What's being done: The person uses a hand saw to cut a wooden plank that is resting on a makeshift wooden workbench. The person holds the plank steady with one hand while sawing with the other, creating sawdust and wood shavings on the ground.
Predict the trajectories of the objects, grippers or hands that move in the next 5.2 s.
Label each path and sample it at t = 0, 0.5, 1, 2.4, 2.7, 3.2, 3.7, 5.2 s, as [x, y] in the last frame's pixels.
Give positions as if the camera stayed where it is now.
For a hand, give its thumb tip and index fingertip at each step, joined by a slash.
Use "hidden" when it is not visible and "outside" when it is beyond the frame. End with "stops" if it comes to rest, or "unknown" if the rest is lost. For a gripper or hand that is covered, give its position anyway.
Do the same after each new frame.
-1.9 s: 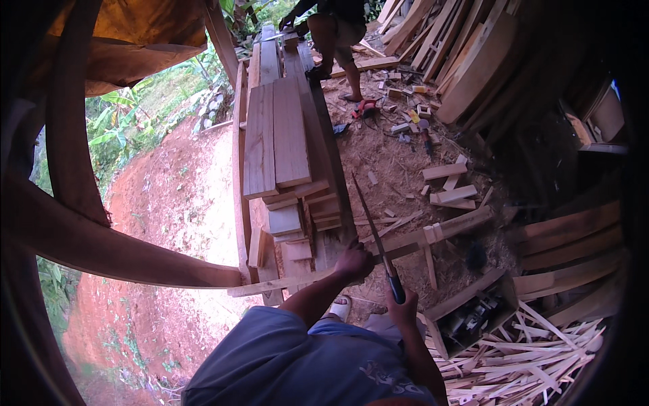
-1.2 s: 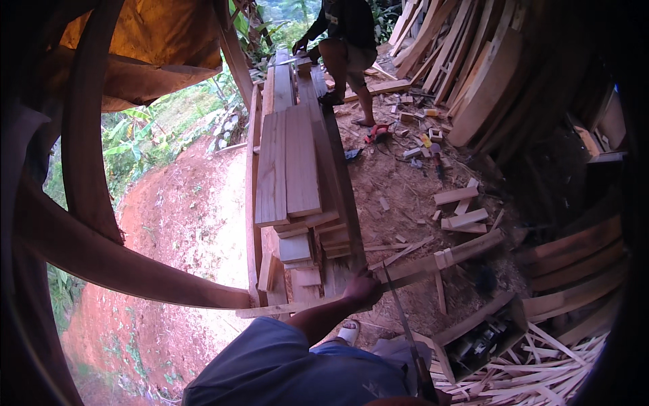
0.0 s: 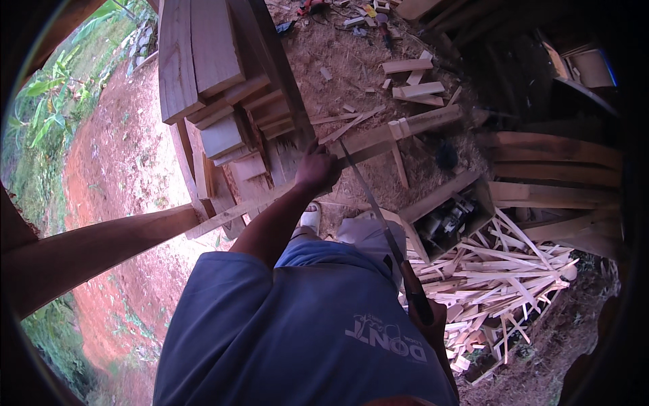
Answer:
hand saw with black and wood handle: [385, 228] [344, 142] [373, 203] [387, 222] [376, 200] [350, 147] [389, 226] [331, 163]
long thin wooden plank: [287, 188] [285, 190] [286, 187] [289, 188] [287, 190] [290, 186] [290, 187] [296, 168]
left hand: [337, 169]/[333, 167] [336, 170]/[332, 168] [337, 167]/[330, 166] [338, 169]/[335, 164] [338, 172]/[333, 169] [339, 168]/[333, 167] [338, 168]/[335, 166] [315, 167]/[313, 159]
right hand: [408, 304]/[411, 307] [361, 193]/[365, 199] [395, 267]/[399, 271] [417, 297]/[420, 305] [403, 260]/[406, 265] [369, 197]/[375, 205] [415, 303]/[418, 307] [337, 204]/[342, 198]

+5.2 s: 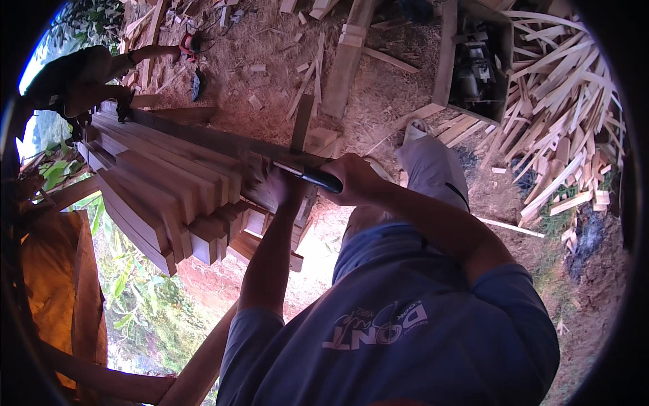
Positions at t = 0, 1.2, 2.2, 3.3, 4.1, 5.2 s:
hand saw with black and wood handle: [289, 168] [298, 166] [339, 173] [357, 162] [413, 176] [399, 148]
long thin wooden plank: [289, 183] [291, 183] [295, 182] [299, 198] [300, 193] [280, 171]
left hand: [302, 165]/[294, 161] [298, 165]/[295, 162] [303, 164]/[296, 166] [313, 156]/[310, 157] [311, 151]/[310, 152] [290, 150]/[283, 150]
right hand: [329, 191]/[329, 180] [342, 190]/[343, 180] [396, 220]/[398, 204] [416, 201]/[426, 201] [477, 232]/[489, 237] [444, 225]/[446, 227]

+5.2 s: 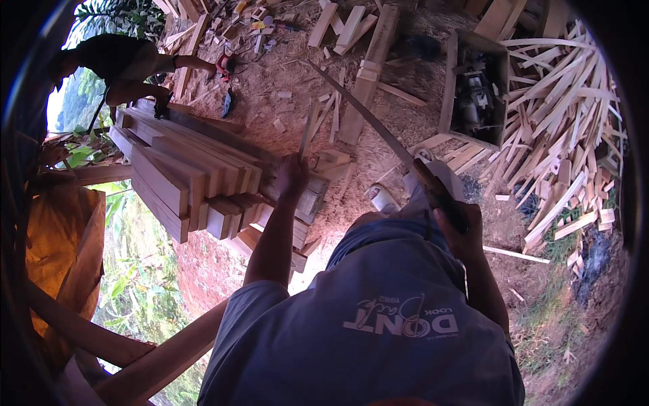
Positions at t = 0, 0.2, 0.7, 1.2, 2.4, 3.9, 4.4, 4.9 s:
hand saw with black and wood handle: [393, 144] [357, 147] [278, 137] [275, 140] [413, 152] [364, 159] [447, 186] [378, 170]
long thin wooden plank: [294, 178] [297, 177] [301, 195] [297, 208] [298, 194] [304, 201] [305, 194] [301, 200]
left hand: [306, 160]/[299, 159] [309, 158]/[304, 160] [318, 154]/[313, 158] [317, 150]/[315, 158] [315, 151]/[311, 157] [320, 155]/[320, 159] stops
right hand: [435, 211]/[438, 215] [404, 199]/[410, 201] [310, 148]/[324, 149] [307, 144]/[322, 144] [494, 208]/[502, 211] [418, 188]/[427, 187] [508, 242]/[517, 247] [451, 211]/[458, 210]

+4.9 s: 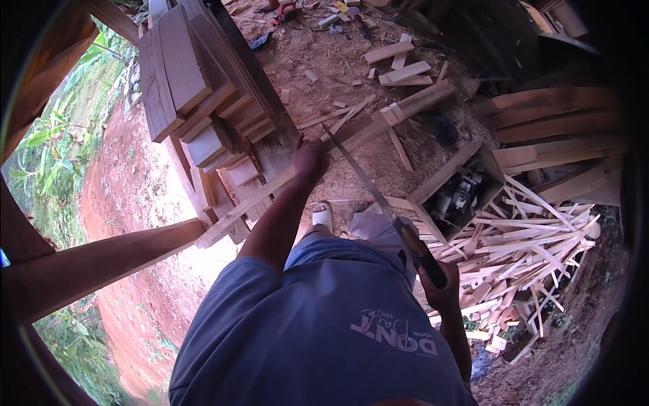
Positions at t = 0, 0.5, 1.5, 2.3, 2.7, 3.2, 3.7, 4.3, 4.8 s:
hand saw with black and wood handle: [383, 205] [387, 196] [365, 175] [349, 168] [407, 195] [425, 218] [405, 222] [412, 225] [450, 235]
long thin wooden plank: [284, 178] [286, 181] [285, 179] [285, 180] [271, 187] stops
short wooden offcut: hidden hidden hidden hidden [352, 140] [352, 140] [352, 140] [369, 159] [398, 172]
left hand: [325, 152]/[322, 150] [328, 155]/[325, 153] [326, 153]/[323, 154] [325, 153]/[319, 154] [324, 158]/[315, 142] [372, 171]/[369, 160] [342, 153]/[335, 146] [355, 168]/[353, 166] [387, 188]/[385, 185]
right hand: [421, 271]/[425, 274] [427, 258]/[434, 266] [401, 228]/[405, 233] [367, 207]/[374, 211] [413, 217]/[413, 221] [429, 242]/[430, 249] [416, 249]/[418, 252] [413, 255]/[415, 259] [453, 268]/[453, 274]

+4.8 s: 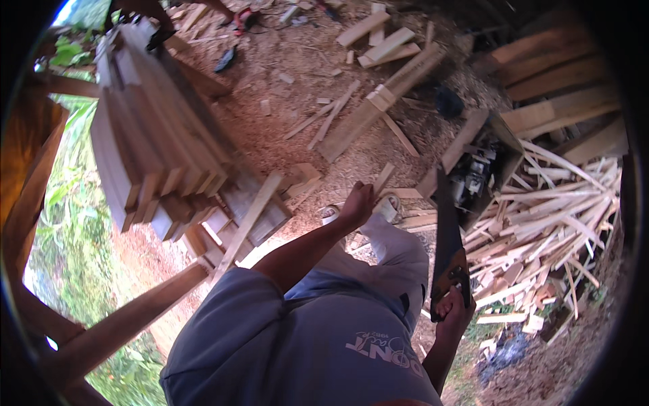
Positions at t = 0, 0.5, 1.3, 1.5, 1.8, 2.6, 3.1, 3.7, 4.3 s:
hand saw with black and wood handle: [448, 249] [445, 228] [385, 210] [388, 215] [394, 215] [391, 217] [390, 221] [391, 223] [385, 227]
short wooden offcut: [381, 180] [361, 218] [180, 237] [183, 235] [183, 237] [185, 233] [184, 232] [199, 280] [268, 182]
left hand: [377, 196]/[375, 192] [357, 234]/[353, 222] [195, 237]/[192, 241] [197, 239]/[196, 242] [199, 241]/[197, 245] [199, 230]/[194, 233] [203, 227]/[194, 236] [219, 272]/[206, 269] [278, 185]/[266, 172]
right hand: [452, 288]/[452, 295] [471, 262]/[470, 282] [411, 228]/[417, 243] [410, 234]/[414, 248] [416, 236]/[418, 249] [411, 239]/[413, 251] [408, 240]/[410, 254] [404, 245]/[403, 248] [397, 254]/[394, 255]

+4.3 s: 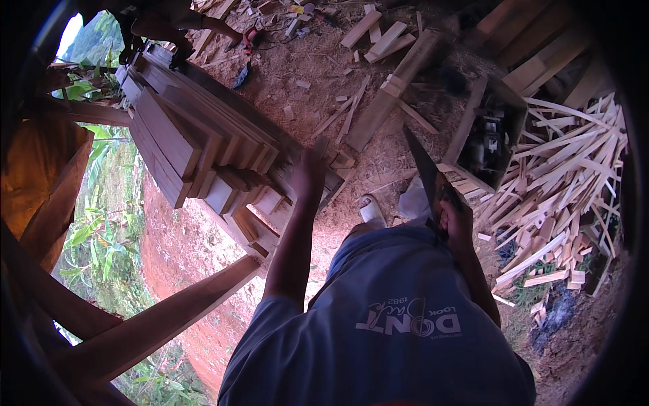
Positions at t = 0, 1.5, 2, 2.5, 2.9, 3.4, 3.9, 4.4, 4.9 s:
hand saw with black and wood handle: [428, 178] [403, 187] [363, 127] [360, 129] [373, 110] [368, 106] [385, 109] [389, 135] [398, 137]
long thin wooden plank: [292, 208] [286, 213] [301, 211] [310, 209] [315, 195] [320, 192] [322, 190] [324, 189] [322, 195]
left hand: [325, 160]/[311, 151] [324, 162]/[313, 154] [340, 158]/[329, 150] [353, 155]/[343, 146] [337, 179]/[321, 158] [338, 166]/[329, 152] stops
right hand: [444, 201]/[442, 203] [430, 225]/[433, 218] [358, 148]/[365, 148] [355, 135]/[361, 133] [367, 117]/[373, 113] [366, 116]/[375, 112] [398, 124]/[402, 132] [433, 199]/[439, 202] [431, 192]/[437, 187]

